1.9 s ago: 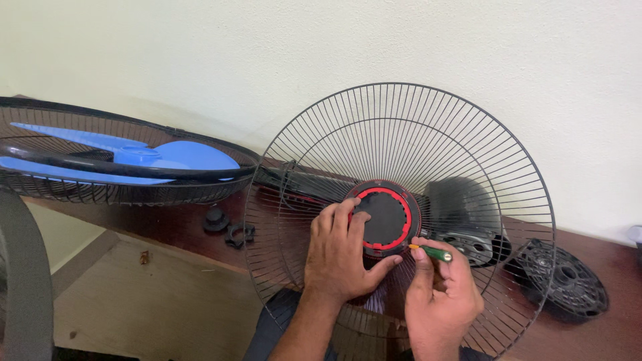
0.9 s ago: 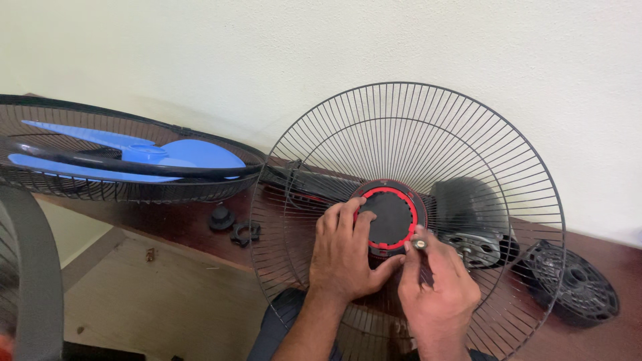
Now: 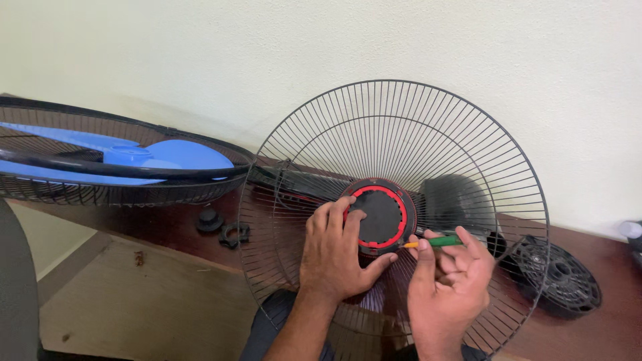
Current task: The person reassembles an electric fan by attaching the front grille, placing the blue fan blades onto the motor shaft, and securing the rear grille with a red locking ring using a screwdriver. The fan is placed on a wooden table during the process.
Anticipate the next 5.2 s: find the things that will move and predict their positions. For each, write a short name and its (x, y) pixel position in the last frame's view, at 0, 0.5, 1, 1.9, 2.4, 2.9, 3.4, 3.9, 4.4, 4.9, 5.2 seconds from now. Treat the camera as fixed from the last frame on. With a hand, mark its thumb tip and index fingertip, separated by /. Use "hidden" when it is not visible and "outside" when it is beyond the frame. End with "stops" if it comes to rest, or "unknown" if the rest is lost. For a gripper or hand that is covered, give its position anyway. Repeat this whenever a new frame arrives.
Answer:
green and yellow screwdriver: (431, 242) (429, 243) (426, 246) (433, 246) (434, 246) (426, 247) (402, 241) (405, 232) (409, 234) (406, 226) (411, 227)
left hand: (395, 260)/(358, 213) (394, 260)/(358, 212) (395, 259)/(359, 211) (397, 256)/(362, 211) (397, 257)/(361, 204) (396, 257)/(357, 197) (395, 256)/(356, 197) stops
right hand: (424, 244)/(463, 229) (424, 247)/(454, 238) (419, 246)/(447, 244) (429, 245)/(454, 240) (434, 246)/(447, 234) (426, 245)/(438, 235) (399, 243)/(408, 232) (408, 236)/(405, 226) (413, 239)/(404, 223) (401, 231)/(409, 208) (407, 226)/(417, 211)

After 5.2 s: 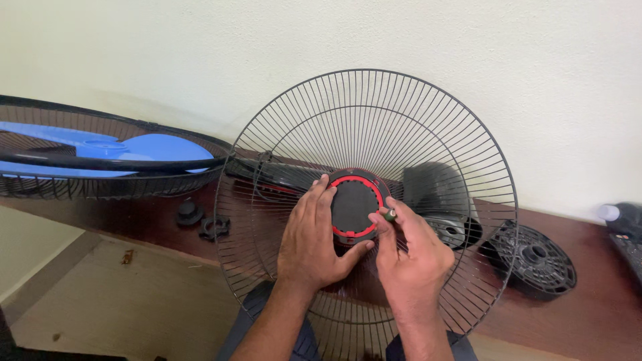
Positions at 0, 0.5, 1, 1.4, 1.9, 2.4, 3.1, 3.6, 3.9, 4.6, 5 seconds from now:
green and yellow screwdriver: (387, 215) (384, 216) (384, 210) (383, 210) hidden hidden hidden hidden hidden (389, 221) (384, 227)
left hand: (371, 244)/(331, 184) (371, 244)/(331, 185) (369, 244)/(331, 187) (372, 243)/(335, 190) (365, 238)/(335, 190) (344, 226)/(333, 190) (369, 244)/(332, 192) (352, 233)/(333, 192) (357, 239)/(333, 193) (370, 246)/(332, 194) (371, 247)/(333, 197)
right hand: (383, 214)/(392, 199) (394, 224)/(378, 201) (393, 217)/(375, 206) (397, 215)/(375, 210) (366, 225)/(372, 224) (339, 220)/(349, 249) (381, 202)/(375, 207) (332, 216)/(348, 244) (350, 211)/(358, 240) (400, 195)/(400, 187) (402, 190)/(387, 203)

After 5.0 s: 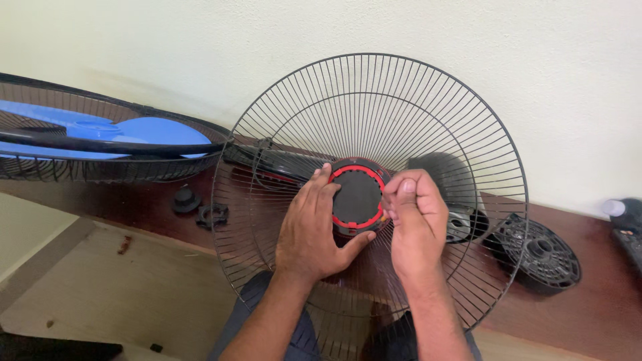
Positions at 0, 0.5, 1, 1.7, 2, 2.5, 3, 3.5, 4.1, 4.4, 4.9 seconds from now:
green and yellow screwdriver: (386, 215) hidden hidden hidden hidden (377, 200) (381, 196) (360, 204) (400, 210) (400, 209) (389, 211)
left hand: (372, 235)/(334, 184) (367, 232)/(335, 182) (360, 231)/(333, 184) (367, 234)/(331, 183) stops
right hand: (405, 176)/(390, 190) (361, 186)/(378, 222) (365, 211)/(354, 211) (379, 198)/(370, 191) (394, 195)/(380, 196) (370, 196)/(374, 188) (370, 200)/(383, 184) (368, 211)/(356, 190) (403, 212)/(402, 191) (401, 209)/(402, 190) (390, 218)/(386, 198)

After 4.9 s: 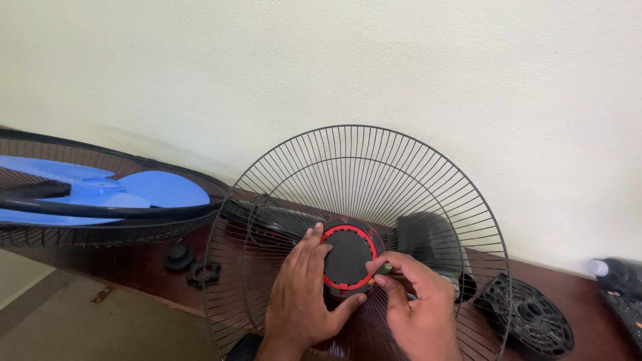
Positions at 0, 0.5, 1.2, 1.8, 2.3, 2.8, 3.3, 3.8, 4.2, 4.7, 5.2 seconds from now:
green and yellow screwdriver: (382, 270) (376, 268) (381, 267) (379, 264) (369, 257) (372, 256) (385, 263) stops
right hand: (383, 277)/(379, 257) (377, 273)/(371, 252) (380, 274)/(376, 255) (377, 271)/(374, 251) (370, 265)/(365, 244) (371, 263)/(367, 242) (388, 265)/(380, 249) (376, 264)/(377, 245) (368, 264)/(376, 253) stops

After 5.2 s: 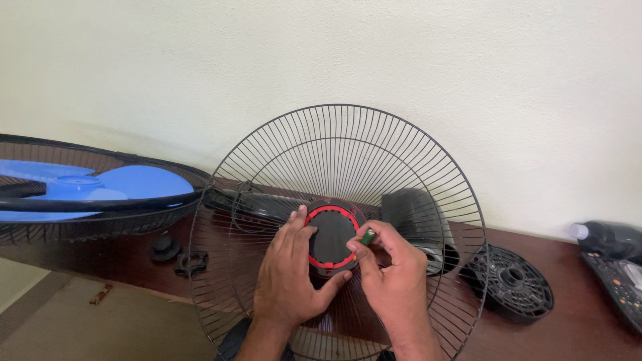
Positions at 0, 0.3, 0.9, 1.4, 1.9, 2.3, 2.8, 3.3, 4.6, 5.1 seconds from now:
green and yellow screwdriver: (364, 242) (371, 241) (373, 238) (373, 241) (379, 239) (384, 240) (376, 241) stops
left hand: (348, 275)/(311, 226) (346, 274)/(310, 225) (341, 272)/(307, 223) (324, 267)/(309, 231) stops
right hand: (351, 242)/(360, 228) (360, 238)/(365, 228) (364, 235)/(370, 226) (370, 234)/(371, 225) (381, 229)/(381, 227) (388, 228)/(388, 231) (378, 228)/(381, 233) stops

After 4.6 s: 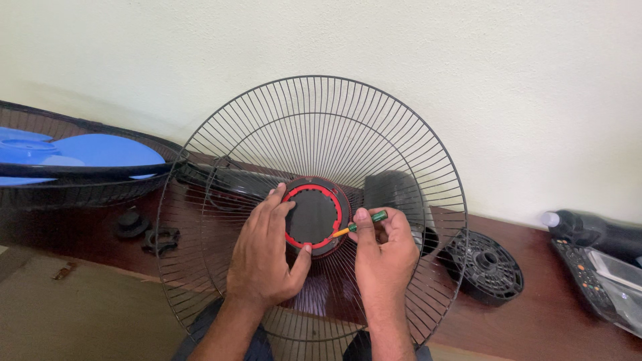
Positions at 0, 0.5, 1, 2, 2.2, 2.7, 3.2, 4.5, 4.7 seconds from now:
left hand: (308, 246)/(290, 200) (308, 245)/(290, 201) (308, 245)/(291, 201) (321, 252)/(289, 200) (323, 256)/(288, 201) (325, 254)/(288, 201) (321, 251)/(289, 201) (300, 247)/(289, 212) (297, 247)/(288, 212)
right hand: (361, 210)/(364, 215) (361, 209)/(365, 214) (358, 209)/(363, 214) (369, 211)/(370, 206) (371, 211)/(374, 204) (373, 212)/(378, 204) (361, 214)/(379, 199) (340, 217)/(360, 208) (334, 219)/(354, 208)

